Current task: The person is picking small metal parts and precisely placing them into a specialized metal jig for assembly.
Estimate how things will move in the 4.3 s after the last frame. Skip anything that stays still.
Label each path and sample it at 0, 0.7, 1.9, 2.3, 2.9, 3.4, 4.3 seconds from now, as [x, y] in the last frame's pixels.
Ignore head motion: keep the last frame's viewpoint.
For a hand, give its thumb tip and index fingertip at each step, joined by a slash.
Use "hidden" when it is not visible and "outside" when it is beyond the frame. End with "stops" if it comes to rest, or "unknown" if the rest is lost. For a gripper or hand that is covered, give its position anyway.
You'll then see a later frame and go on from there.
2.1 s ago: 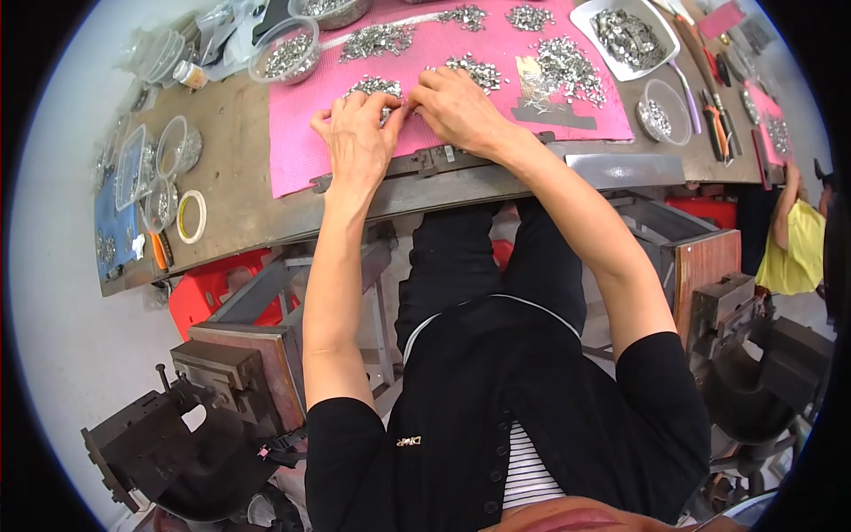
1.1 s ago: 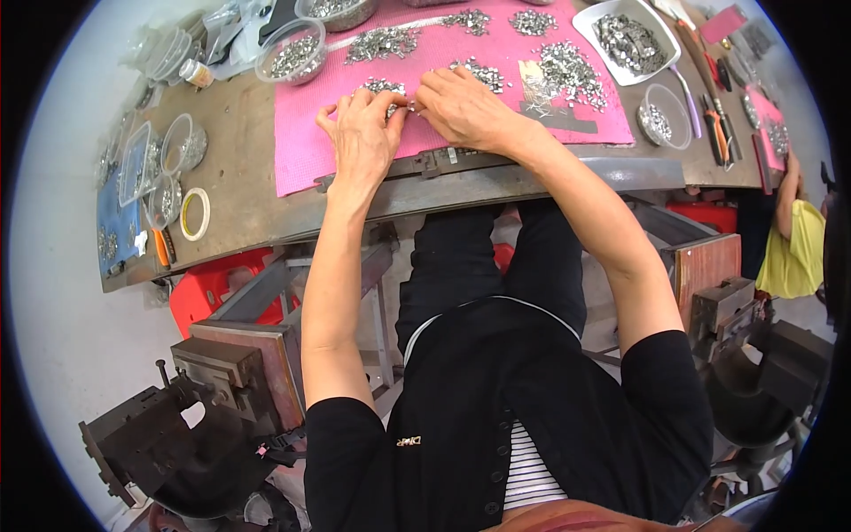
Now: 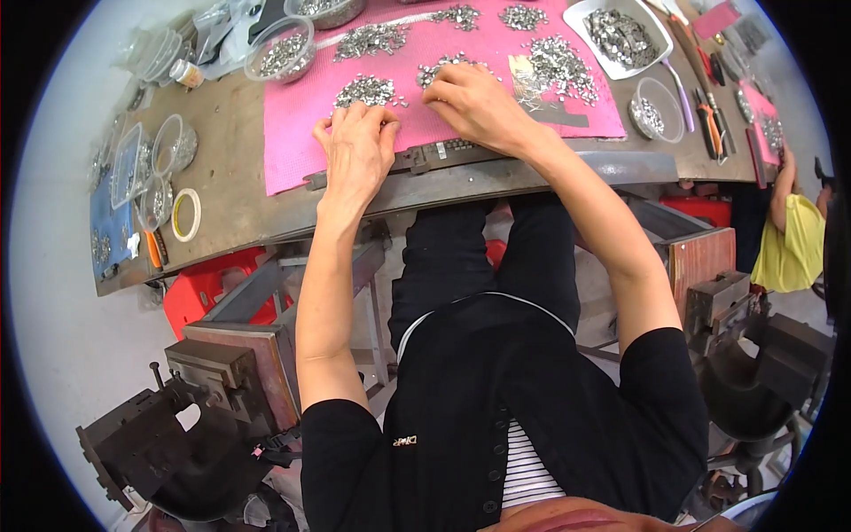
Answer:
left hand: [393, 126]/[390, 122] [456, 142]/[453, 135] [455, 174]/[453, 169] [382, 120]/[381, 116] [401, 121]/[391, 116] [392, 127]/[386, 122] [421, 117]/[419, 110]
right hand: [434, 105]/[430, 99] [481, 123]/[485, 116] [430, 103]/[425, 98] [411, 100]/[408, 94] [408, 96]/[406, 91] [405, 101]/[405, 95] [494, 146]/[495, 138]

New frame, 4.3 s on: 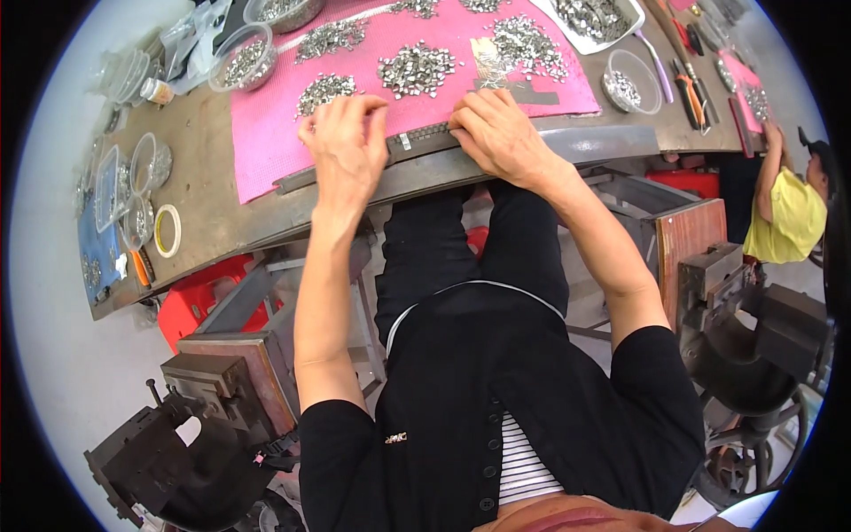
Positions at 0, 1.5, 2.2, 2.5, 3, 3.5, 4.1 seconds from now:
left hand: [383, 112]/[380, 106] [412, 125]/[408, 120] [422, 157]/[407, 127] stops
right hand: [459, 134]/[459, 125] [558, 86]/[559, 78] [536, 103]/[538, 97] [539, 99]/[542, 94] [537, 109]/[538, 101] [536, 104]/[540, 97] [507, 109]/[511, 102]

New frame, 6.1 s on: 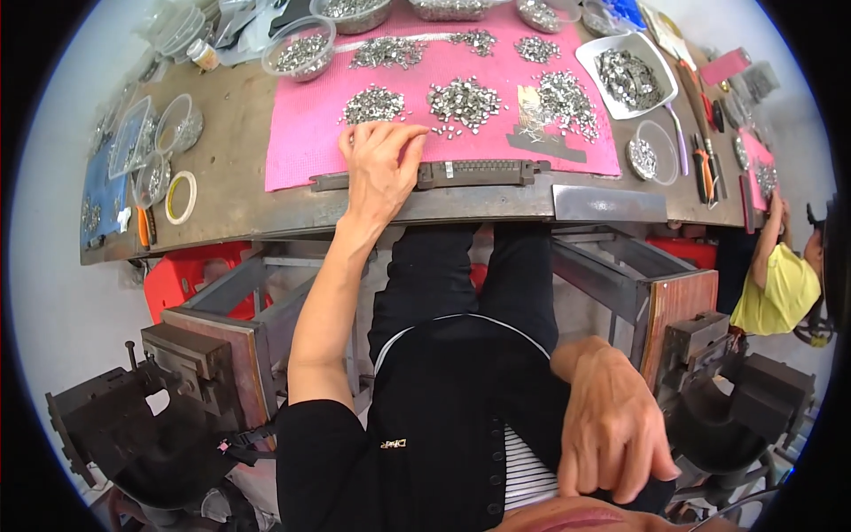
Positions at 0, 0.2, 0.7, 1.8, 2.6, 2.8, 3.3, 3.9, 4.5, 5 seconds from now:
left hand: [421, 141]/[422, 134] [439, 135]/[433, 127] [430, 128]/[420, 122] [439, 145]/[437, 138] [455, 170]/[452, 159] [455, 168]/[450, 158] [442, 134]/[436, 124] [432, 130]/[425, 125] [434, 132]/[434, 122] [460, 156]/[462, 146]
right hand: [686, 466]/[621, 496] [679, 467]/[611, 505] [476, 134]/[481, 129] [476, 141]/[479, 137] [459, 134]/[461, 126] [461, 130]/[464, 126] [475, 153]/[479, 148] [455, 130]/[456, 124] [451, 131]/[452, 123] [491, 145]/[491, 137]

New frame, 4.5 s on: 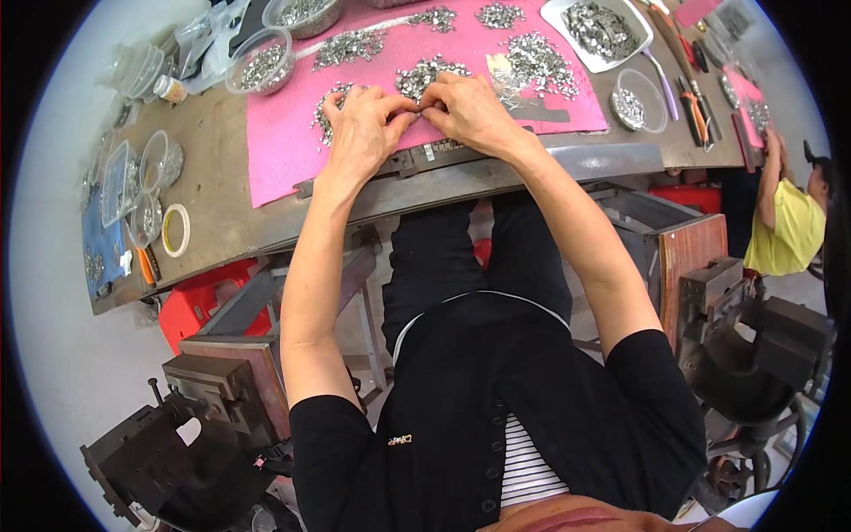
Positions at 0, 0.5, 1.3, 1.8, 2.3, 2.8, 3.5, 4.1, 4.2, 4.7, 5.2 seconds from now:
left hand: [410, 115]/[408, 105] [439, 134]/[440, 125] [450, 103]/[447, 79] [418, 123]/[420, 111] [430, 117]/[422, 111] [428, 113]/[422, 107] [433, 117]/[430, 108] [437, 119]/[435, 111] [448, 127]/[447, 121] [471, 145]/[467, 133] [471, 140]/[468, 128]
right hand: [427, 111]/[427, 103] [470, 118]/[469, 110] [469, 97]/[457, 83] [483, 107]/[474, 100] [463, 111]/[458, 104] [460, 114]/[462, 107] [458, 112]/[462, 103] [467, 111]/[468, 104] [481, 116]/[484, 107] [492, 139]/[490, 127] [476, 117]/[476, 108]

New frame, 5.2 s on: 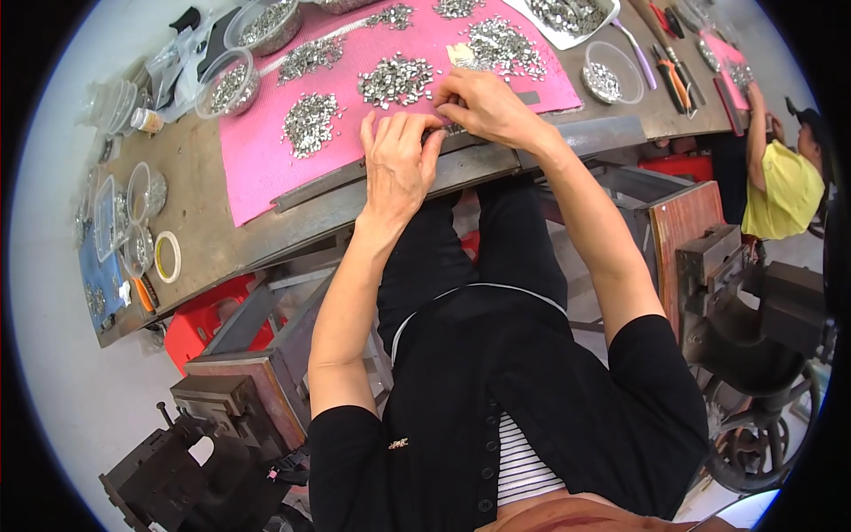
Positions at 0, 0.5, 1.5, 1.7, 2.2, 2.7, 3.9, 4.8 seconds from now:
long dark metal jig: [444, 138] [396, 154] [442, 141] [439, 143] [433, 149] stops
left hand: [440, 134]/[435, 123] [370, 156]/[365, 147] [438, 150]/[436, 119] [441, 153]/[437, 127] stops
right hand: [443, 110]/[443, 101] [463, 129]/[464, 119] [494, 127]/[493, 119] [494, 138]/[486, 135] [488, 8]/[485, 4] [480, 5]/[484, 3] [455, 109]/[459, 101] [454, 104]/[453, 94]

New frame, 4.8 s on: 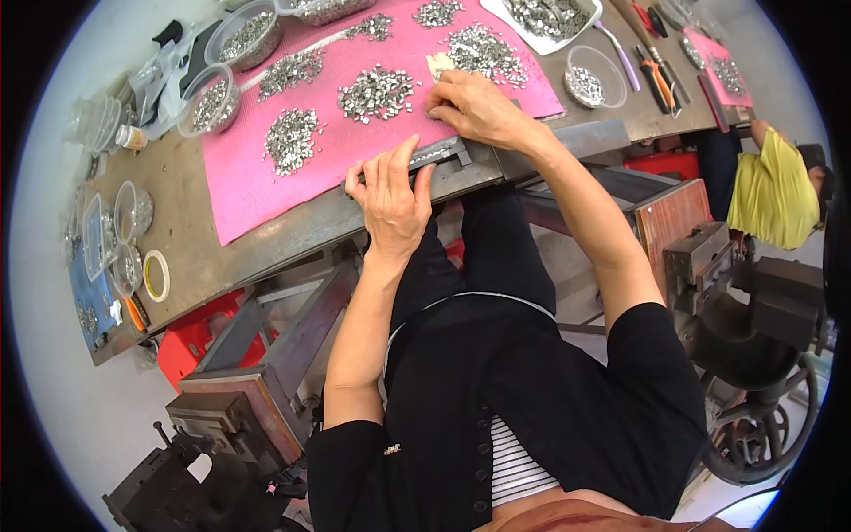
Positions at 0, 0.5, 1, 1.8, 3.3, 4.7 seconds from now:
right hand: [434, 114]/[433, 103] [450, 138]/[455, 133] [450, 149]/[447, 141] [459, 154]/[461, 137] [413, 125]/[412, 117] [449, 148]/[450, 138]

